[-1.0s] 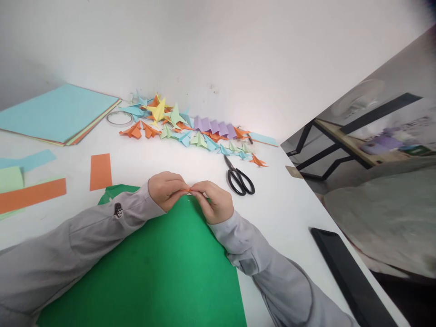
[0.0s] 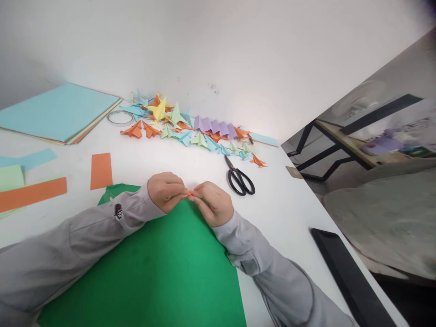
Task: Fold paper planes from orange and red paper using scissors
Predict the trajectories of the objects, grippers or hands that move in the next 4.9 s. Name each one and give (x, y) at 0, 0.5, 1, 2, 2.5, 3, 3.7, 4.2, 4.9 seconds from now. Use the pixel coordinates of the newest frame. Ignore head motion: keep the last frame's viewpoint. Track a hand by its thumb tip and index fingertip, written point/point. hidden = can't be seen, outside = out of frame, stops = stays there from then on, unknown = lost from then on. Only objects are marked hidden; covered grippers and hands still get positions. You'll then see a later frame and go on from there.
left hand: (188, 194)/(189, 196) (192, 192)/(194, 194) (189, 193)/(193, 195) (190, 192)/(196, 193) (189, 192)/(195, 189) (187, 187)/(194, 188) (188, 191)/(192, 194) stops
right hand: (192, 197)/(189, 200) (196, 193)/(192, 193) (193, 195)/(188, 197) (191, 194)/(189, 194) (195, 192)/(188, 193) (197, 188)/(192, 188) (195, 192)/(189, 196) (194, 189)/(191, 192) (193, 188)/(192, 188)

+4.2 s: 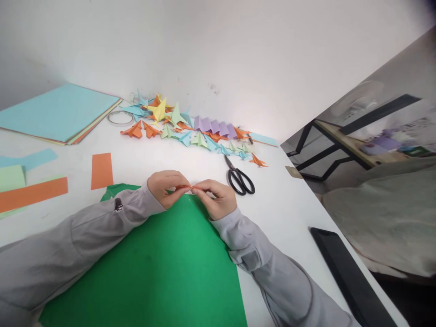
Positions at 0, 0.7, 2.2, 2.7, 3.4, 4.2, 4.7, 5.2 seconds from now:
small orange folded paper figure: (190, 188) (191, 187) (186, 166) (184, 168) (186, 172) (185, 174) (182, 168) (185, 168)
left hand: (188, 186)/(191, 190) (187, 185)/(192, 191) (182, 163)/(176, 162) (177, 160)/(178, 169) (185, 167)/(180, 172) (191, 176)/(184, 171) (187, 169)/(177, 167) (189, 173)/(178, 166)
right hand: (194, 188)/(191, 191) (194, 187)/(193, 187) (189, 163)/(191, 169) (189, 168)/(190, 172) (191, 169)/(190, 171) (190, 168)/(189, 172) (191, 166)/(190, 169) (191, 170)/(189, 174)

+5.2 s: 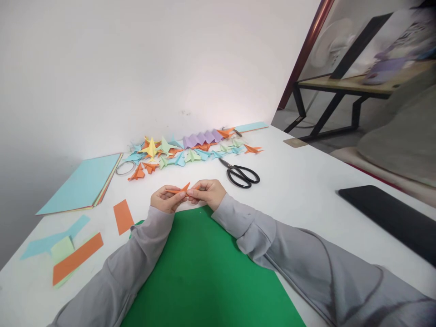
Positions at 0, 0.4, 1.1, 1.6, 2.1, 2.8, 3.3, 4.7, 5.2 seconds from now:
left hand: (187, 193)/(179, 191) (181, 188)/(173, 189) (181, 188)/(172, 188) (180, 187)/(172, 188) (184, 190)/(176, 188) (191, 192)/(183, 190) stops
right hand: (186, 191)/(190, 194) (195, 177)/(196, 177) (192, 185)/(188, 181) (189, 188)/(188, 186) (186, 188)/(194, 191) (187, 194)/(193, 197) stops

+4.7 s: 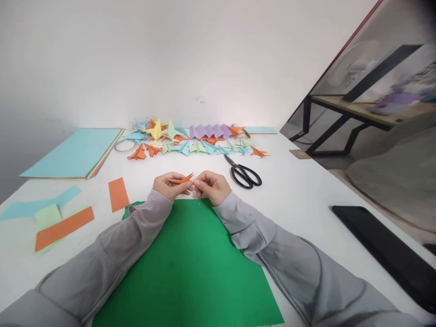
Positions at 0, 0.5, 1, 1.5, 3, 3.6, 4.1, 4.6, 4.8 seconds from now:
left hand: (196, 182)/(189, 181) (196, 182)/(188, 181) (190, 181)/(184, 177) (189, 178)/(183, 174) (184, 176)/(179, 175) (187, 179)/(182, 177) stops
right hand: (192, 180)/(196, 185) (191, 184)/(194, 185) (196, 177)/(194, 177) (189, 187)/(192, 181) (193, 182)/(187, 183) (190, 184)/(187, 182) (193, 183)/(189, 183) stops

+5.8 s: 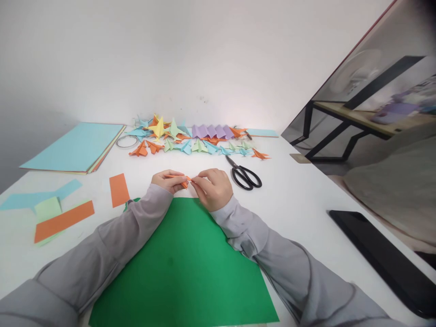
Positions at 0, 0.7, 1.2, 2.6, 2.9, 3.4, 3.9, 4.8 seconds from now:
small orange folded paper figure: (186, 182) (187, 180) (189, 182) (187, 174) (190, 173) (191, 177) (186, 180) (189, 178)
left hand: (189, 177)/(183, 176) (188, 176)/(182, 175) (191, 179)/(184, 177) (183, 170)/(178, 170) (184, 173)/(180, 171) (193, 180)/(189, 175) (190, 180)/(182, 180) (192, 184)/(191, 176)
right hand: (193, 181)/(192, 182) (197, 177)/(199, 172) (202, 170)/(201, 174) (193, 173)/(198, 187) (184, 182)/(188, 179) (191, 179)/(194, 180) (191, 180)/(191, 183) (191, 185)/(189, 181)

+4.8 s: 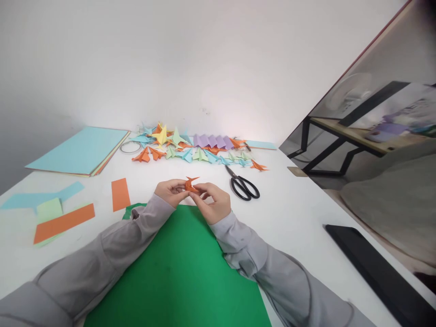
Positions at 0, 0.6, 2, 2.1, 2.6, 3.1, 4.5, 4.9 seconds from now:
small orange folded paper figure: (189, 185) (189, 187) (177, 176) (177, 176) (177, 176) (180, 176) (186, 182) (186, 183)
black-handled scissors: (240, 183) (240, 183) (238, 182) (238, 183) (235, 184) (219, 186) (205, 213) (207, 213)
left hand: (192, 192)/(191, 184) (195, 196)/(193, 190) (190, 183)/(184, 182) (190, 183)/(184, 182) (189, 182)/(183, 181) (189, 183)/(184, 180) (188, 187)/(191, 184) (185, 185)/(191, 185)
right hand: (191, 192)/(190, 189) (194, 194)/(187, 192) (236, 193)/(237, 186) (235, 191)/(238, 186) (237, 189)/(238, 184) (223, 193)/(217, 184) (204, 201)/(191, 208) (202, 204)/(192, 210)

